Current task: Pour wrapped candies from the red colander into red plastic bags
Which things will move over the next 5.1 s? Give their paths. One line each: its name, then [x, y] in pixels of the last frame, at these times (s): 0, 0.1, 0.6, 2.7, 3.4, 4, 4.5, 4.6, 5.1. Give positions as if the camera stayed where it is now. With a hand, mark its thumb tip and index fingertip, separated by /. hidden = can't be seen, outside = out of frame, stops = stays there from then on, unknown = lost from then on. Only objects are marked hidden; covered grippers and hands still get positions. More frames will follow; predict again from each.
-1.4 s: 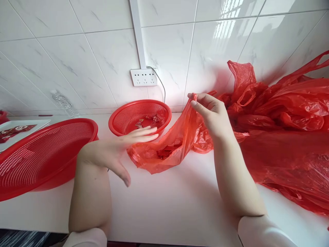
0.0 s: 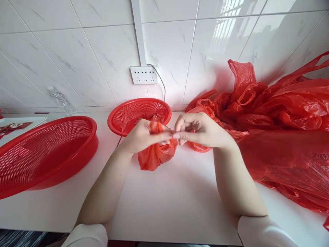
red plastic bag: [157, 148] [158, 152] [168, 151] hidden hidden hidden hidden hidden hidden
red plastic bag: hidden hidden hidden hidden hidden [213, 108] [199, 96] [175, 111] [168, 130]
left hand: [170, 134]/[173, 137] [164, 143]/[170, 143] [160, 125]/[161, 128] [143, 132]/[137, 130] [143, 133]/[139, 132] [145, 134]/[142, 131] [157, 126]/[152, 117] [173, 129]/[164, 107] [150, 124]/[149, 123]
right hand: [176, 138]/[178, 136] [176, 121]/[177, 122] [172, 124]/[166, 122] unknown

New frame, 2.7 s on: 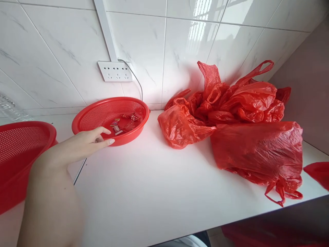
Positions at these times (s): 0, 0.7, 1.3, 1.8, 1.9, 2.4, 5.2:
red plastic bag: hidden hidden [186, 109] [167, 98] [135, 115] [127, 137] [145, 164]
left hand: [115, 139]/[110, 136] [115, 140]/[111, 138] [117, 141]/[115, 137] [128, 132]/[125, 121] [144, 134]/[135, 110] [117, 130]/[118, 128] [129, 177]/[136, 168]

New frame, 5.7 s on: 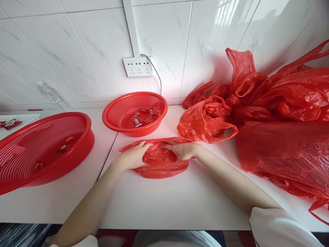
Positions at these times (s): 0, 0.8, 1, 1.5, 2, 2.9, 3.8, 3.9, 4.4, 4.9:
red plastic colander: [135, 114] [135, 114] [135, 113] [137, 104] [141, 96] [131, 94] [137, 97] [134, 96] [137, 96] [141, 96]
red plastic bag: [160, 158] [151, 157] [150, 152] stops
pink and yellow wrapped candy: hidden hidden hidden [132, 121] [132, 121] [132, 121] [147, 132] [148, 131] [161, 153] [161, 153]
dark red candy with white lettering: [137, 123] [137, 123] [137, 123] [137, 123] [137, 123] [137, 123] [137, 123] [137, 123] [137, 123] [151, 127]
left hand: [149, 163]/[155, 146] [126, 126]/[133, 135] [128, 132]/[131, 133] [133, 136]/[134, 134] [135, 137]/[134, 130] [133, 135]/[130, 128] [136, 136]/[134, 129] [134, 136]/[133, 130] [136, 137]/[134, 133] [137, 137]/[135, 133]
right hand: [177, 163]/[159, 145] [162, 147]/[156, 147] [167, 140]/[162, 141] [171, 121]/[171, 123] [158, 130]/[154, 124] [154, 129]/[156, 132] [149, 131]/[145, 127] [150, 129]/[146, 125] [153, 129]/[153, 130] [158, 129]/[152, 125]

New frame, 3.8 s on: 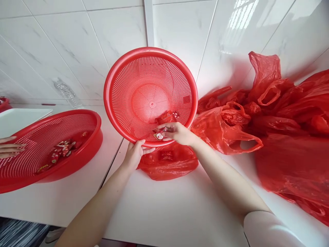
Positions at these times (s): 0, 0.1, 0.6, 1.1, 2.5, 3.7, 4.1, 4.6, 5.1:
red plastic colander: [151, 97] [148, 97] [151, 97] [156, 97] [158, 101] [153, 100] [159, 100] [152, 94] [146, 91]
pink and yellow wrapped candy: [159, 136] [160, 135] [173, 160] [173, 160] hidden hidden hidden hidden hidden
dark red candy with white lettering: [153, 128] [153, 128] [153, 128] [166, 132] [165, 162] [165, 162] hidden hidden hidden
red and gold snack packet: [164, 119] [164, 119] [164, 119] [164, 119] [173, 119] [169, 147] [170, 157] stops
red candy with white dots: [175, 116] [175, 116] [175, 116] [175, 116] [175, 116] [175, 116] [170, 128] [171, 125] [167, 129]
left hand: [146, 139]/[144, 131] [144, 139]/[143, 132] [146, 140]/[144, 135] [148, 140]/[145, 136] [149, 141]/[147, 137] [146, 140]/[147, 136] [148, 141]/[147, 137] [145, 139]/[144, 135] [143, 138]/[141, 133]
right hand: [161, 135]/[156, 130] [163, 133]/[158, 128] [166, 133]/[166, 134] [170, 133]/[163, 128] [183, 106]/[166, 116] [167, 154]/[163, 149] [172, 131]/[168, 129] [170, 124]/[167, 122] [168, 135]/[168, 131]

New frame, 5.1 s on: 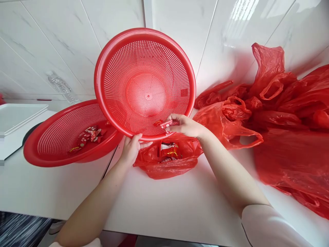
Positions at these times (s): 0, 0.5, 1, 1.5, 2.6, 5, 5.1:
red plastic colander: [74, 134] [74, 134] [74, 134] [74, 134] [98, 121] [145, 107] [145, 107]
red plastic colander: [145, 84] [149, 87] [165, 89] [149, 87] [220, 16] [10, 159] [10, 159]
red plastic bag: [169, 158] [169, 158] [169, 158] [169, 158] [169, 158] [171, 151] [174, 144]
red candy with white dots: [167, 124] [155, 151] [155, 151] [155, 151] [155, 151] [155, 151] hidden
small red wrapped candy: [157, 123] [157, 123] [167, 130] hidden hidden hidden hidden
left hand: [142, 134]/[140, 128] [144, 134]/[142, 130] [149, 137]/[150, 134] [144, 134]/[142, 130] [117, 136]/[123, 131] [129, 130]/[130, 135] [125, 114]/[129, 120]
right hand: [168, 130]/[168, 126] [171, 126]/[169, 128] [167, 129]/[162, 129] [169, 138]/[163, 140] [223, 93]/[232, 90] [215, 116]/[210, 107] [230, 98]/[228, 82]

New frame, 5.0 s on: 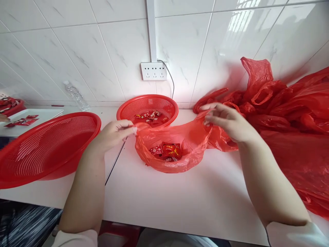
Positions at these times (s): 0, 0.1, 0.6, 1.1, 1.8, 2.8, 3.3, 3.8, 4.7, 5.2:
red plastic bag: [171, 148] [174, 141] [171, 131] [174, 140] [174, 138] [179, 141] [176, 140] [181, 134] [189, 160] hidden
left hand: [137, 129]/[137, 134] [134, 116]/[137, 121] [152, 99]/[160, 91] [190, 144]/[186, 102] [172, 109]/[180, 106] [175, 127]/[179, 131] [167, 125]/[167, 133] [153, 127]/[151, 133] [157, 134]/[158, 128] [161, 135]/[162, 131]
right hand: [208, 118]/[203, 111] [217, 103]/[216, 90] [204, 99]/[200, 89] [186, 124]/[178, 122] [187, 108]/[188, 102] [183, 120]/[175, 115] [198, 120]/[194, 119] [209, 121]/[208, 119] [199, 157]/[203, 161] unknown

